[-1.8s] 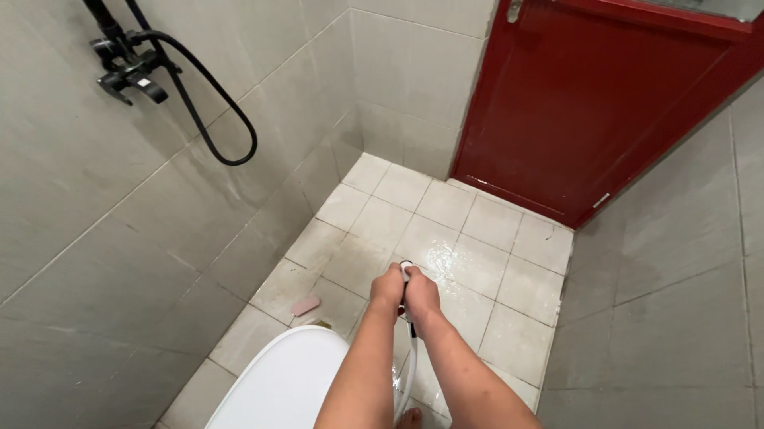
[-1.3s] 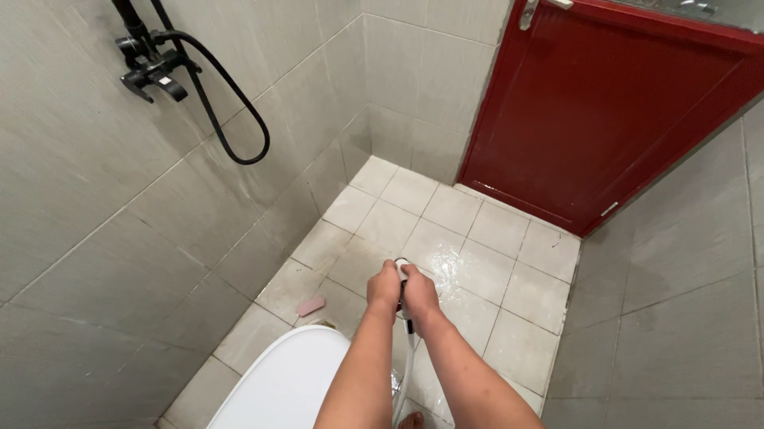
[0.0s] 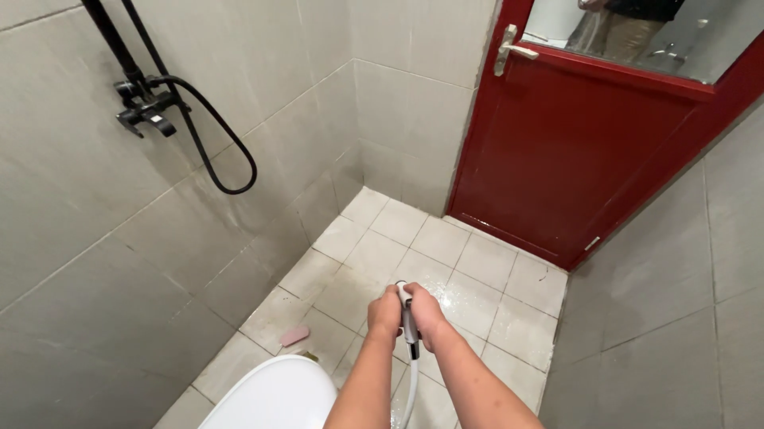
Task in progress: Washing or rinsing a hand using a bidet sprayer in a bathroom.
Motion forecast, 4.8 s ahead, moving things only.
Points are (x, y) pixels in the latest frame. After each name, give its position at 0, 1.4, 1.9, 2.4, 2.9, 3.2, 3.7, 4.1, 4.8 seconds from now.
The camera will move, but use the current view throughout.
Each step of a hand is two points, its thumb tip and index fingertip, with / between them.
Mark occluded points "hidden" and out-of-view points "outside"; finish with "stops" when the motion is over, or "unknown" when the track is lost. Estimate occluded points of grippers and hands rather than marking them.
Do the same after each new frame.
white bidet sprayer with hose: (407, 310) (419, 296) (415, 301) (415, 302) (414, 301) (412, 301) (415, 302) (415, 301) (416, 308)
left hand: (395, 286)/(403, 305) (414, 272)/(420, 286) (410, 277)/(416, 293) (409, 278)/(414, 293) (407, 277)/(412, 291) (406, 277)/(411, 290) (408, 278)/(413, 292) stops
right hand: (408, 285)/(401, 306) (423, 267)/(409, 283) (419, 273)/(407, 292) stops

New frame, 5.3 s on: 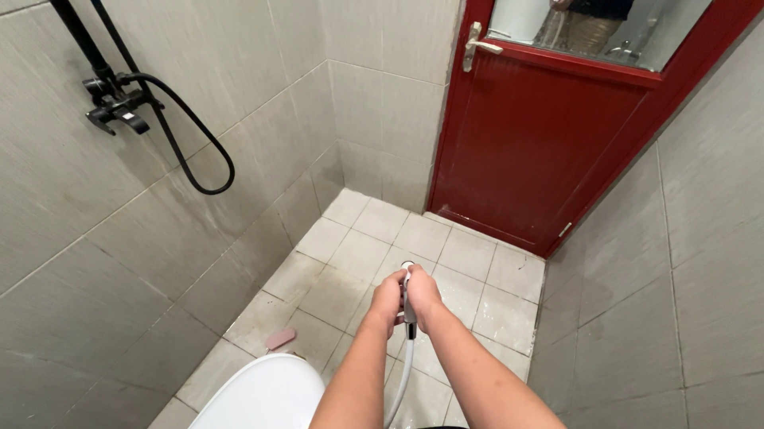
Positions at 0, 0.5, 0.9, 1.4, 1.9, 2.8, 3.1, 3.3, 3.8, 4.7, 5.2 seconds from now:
white bidet sprayer with hose: (408, 294) (418, 295) (429, 298) (420, 295) (410, 296) (398, 307) (398, 310) (394, 319) (397, 340) (415, 366) (392, 362)
left hand: (403, 271)/(408, 285) (415, 272)/(418, 289) (427, 275)/(430, 292) (417, 273)/(422, 288) (403, 273)/(410, 286) (383, 280)/(399, 294) (380, 284)/(397, 297) (378, 292)/(393, 305) (391, 319)/(404, 335) (408, 345)/(421, 354) (381, 339)/(395, 348)
right hand: (411, 266)/(399, 281) (423, 267)/(410, 283) (435, 270)/(421, 285) (426, 267)/(412, 283) (415, 268)/(400, 283) (401, 281)/(389, 295) (400, 285)/(385, 299) (394, 291)/(381, 306) (401, 317)/(390, 338) (421, 344)/(409, 361) (392, 340)/(383, 360)

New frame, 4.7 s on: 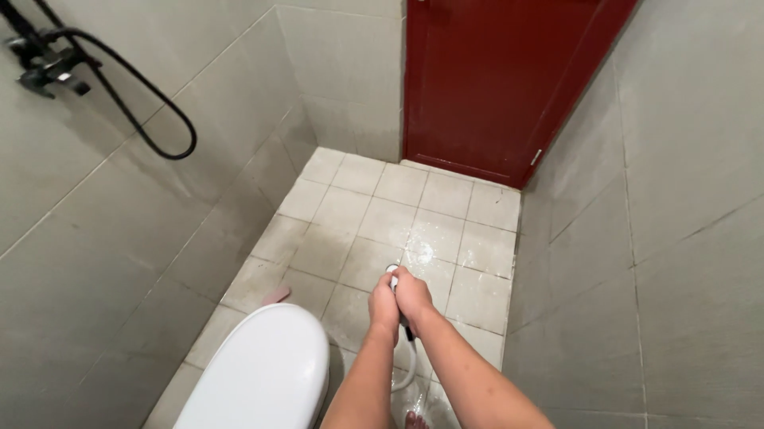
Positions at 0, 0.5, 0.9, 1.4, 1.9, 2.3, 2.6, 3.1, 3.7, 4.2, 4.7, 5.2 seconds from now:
white bidet sprayer with hose: (395, 291) (372, 290) (371, 295) (372, 295) (376, 287) (377, 282) (380, 280) (387, 276) (412, 275) (412, 279) (413, 275) (443, 279)
left hand: (386, 273)/(400, 281) (360, 270)/(375, 278) (357, 274)/(373, 289) (354, 275)/(372, 287) (356, 267)/(371, 279) (359, 260)/(372, 271) (365, 258)/(378, 269) (375, 254)/(389, 261) (408, 260)/(418, 275) (407, 264)/(412, 281) (409, 259)/(419, 271) (440, 265)/(448, 275)
right hand: (397, 269)/(388, 287) (369, 269)/(364, 289) (367, 273)/(360, 293) (365, 273)/(360, 294) (369, 266)/(360, 280) (371, 259)/(362, 275) (376, 257)/(369, 279) (389, 252)/(380, 270) (420, 255)/(408, 275) (417, 257)/(407, 277) (420, 256)/(405, 273) (454, 260)/(439, 276)

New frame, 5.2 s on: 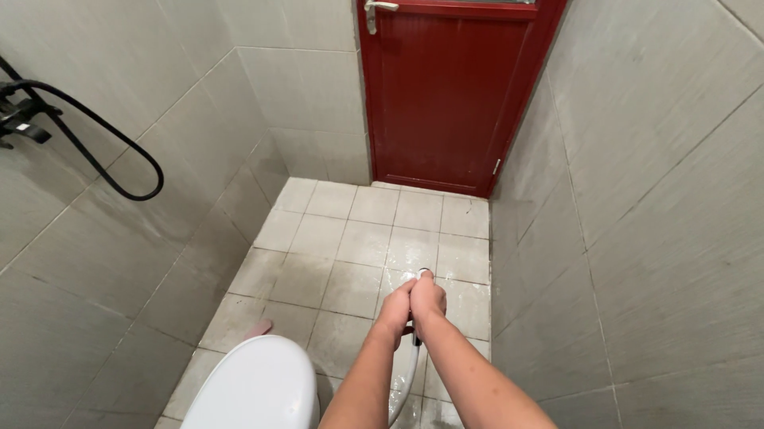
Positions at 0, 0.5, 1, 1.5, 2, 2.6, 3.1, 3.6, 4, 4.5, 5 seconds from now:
white bidet sprayer with hose: (418, 293) (427, 293) (431, 292) (438, 289) (446, 288) (446, 290) (437, 283) (434, 265) stops
left hand: (413, 280)/(422, 290) (423, 285)/(431, 285) (427, 283)/(436, 282) (434, 281)/(441, 281) (446, 275)/(451, 283) (446, 273)/(450, 285) (436, 263)/(446, 277) (429, 244)/(442, 281) (432, 236)/(444, 274) (431, 235)/(441, 275) (434, 237)/(440, 279)
right hand: (425, 273)/(414, 291) (438, 275)/(422, 292) (443, 273)/(426, 290) (449, 271)/(433, 286) (458, 267)/(440, 283) (458, 265)/(440, 282) (447, 256)/(433, 270) (469, 224)/(439, 241) (466, 217)/(435, 241) (474, 204)/(441, 222) (481, 205)/(448, 219)

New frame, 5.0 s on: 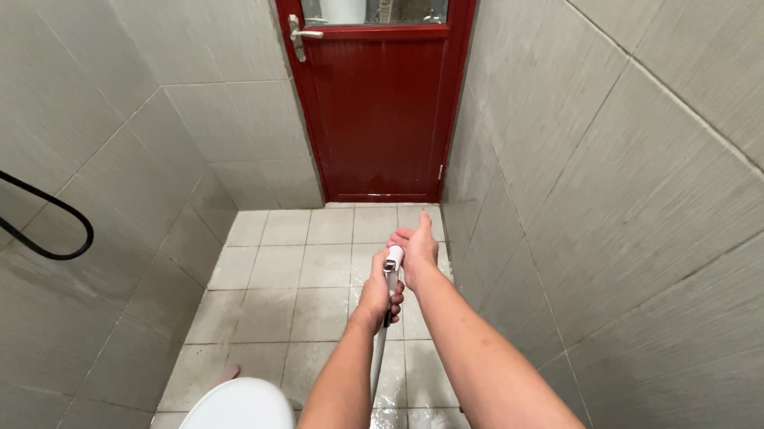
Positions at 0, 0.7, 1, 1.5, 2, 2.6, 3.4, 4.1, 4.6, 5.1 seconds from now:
white bidet sprayer with hose: (392, 274) (398, 291) (395, 290) (407, 292) (420, 290) (422, 285) (424, 291) (416, 288) (391, 291) (364, 298)
left hand: (384, 250)/(396, 289) (395, 261)/(397, 307) (392, 260)/(397, 304) (405, 259)/(409, 301) (417, 259)/(424, 299) (404, 266)/(407, 291) (412, 265)/(420, 261) (409, 255)/(416, 264) (379, 251)/(384, 255) (346, 257)/(348, 258)
right hand: (425, 213)/(398, 230) (419, 242)/(424, 250) (421, 245)/(429, 255) (409, 253)/(390, 288) (423, 257)/(407, 275) (427, 255)/(416, 272) (428, 257)/(418, 275) (419, 252)/(407, 265) (387, 252)/(377, 265) (353, 259)/(347, 275)

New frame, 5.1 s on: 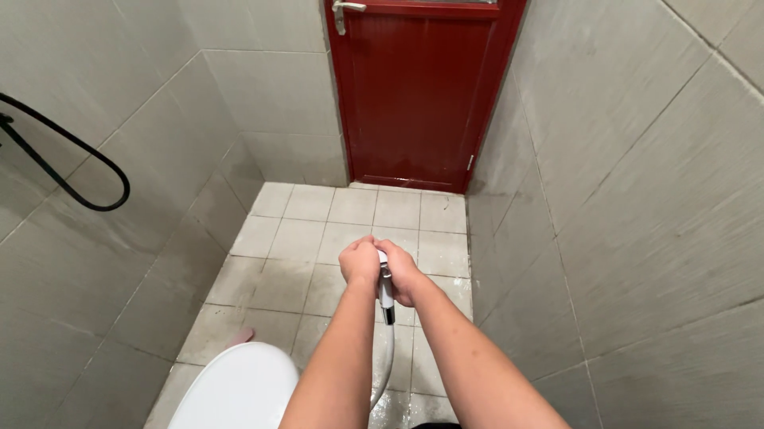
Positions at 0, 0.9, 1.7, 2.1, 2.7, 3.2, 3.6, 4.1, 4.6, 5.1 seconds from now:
white bidet sprayer with hose: (384, 280) (422, 281) (447, 284) (446, 284) (433, 285) (408, 291) (389, 293) (360, 290) (329, 290) (306, 283)
left hand: (369, 238)/(370, 239) (416, 250)/(422, 266) (445, 251)/(448, 269) (445, 251)/(448, 269) (427, 251)/(433, 272) (394, 257)/(407, 275) (372, 257)/(388, 275) (340, 258)/(358, 277) (301, 265)/(321, 275) (283, 263)/(318, 279)
right hand: (377, 240)/(369, 255) (426, 245)/(414, 257) (458, 250)/(442, 260) (457, 250)/(442, 260) (436, 249)/(425, 260) (404, 254)/(394, 267) (383, 256)/(375, 271) (349, 255)/(344, 272) (312, 256)/(307, 277) (296, 248)/(292, 271)

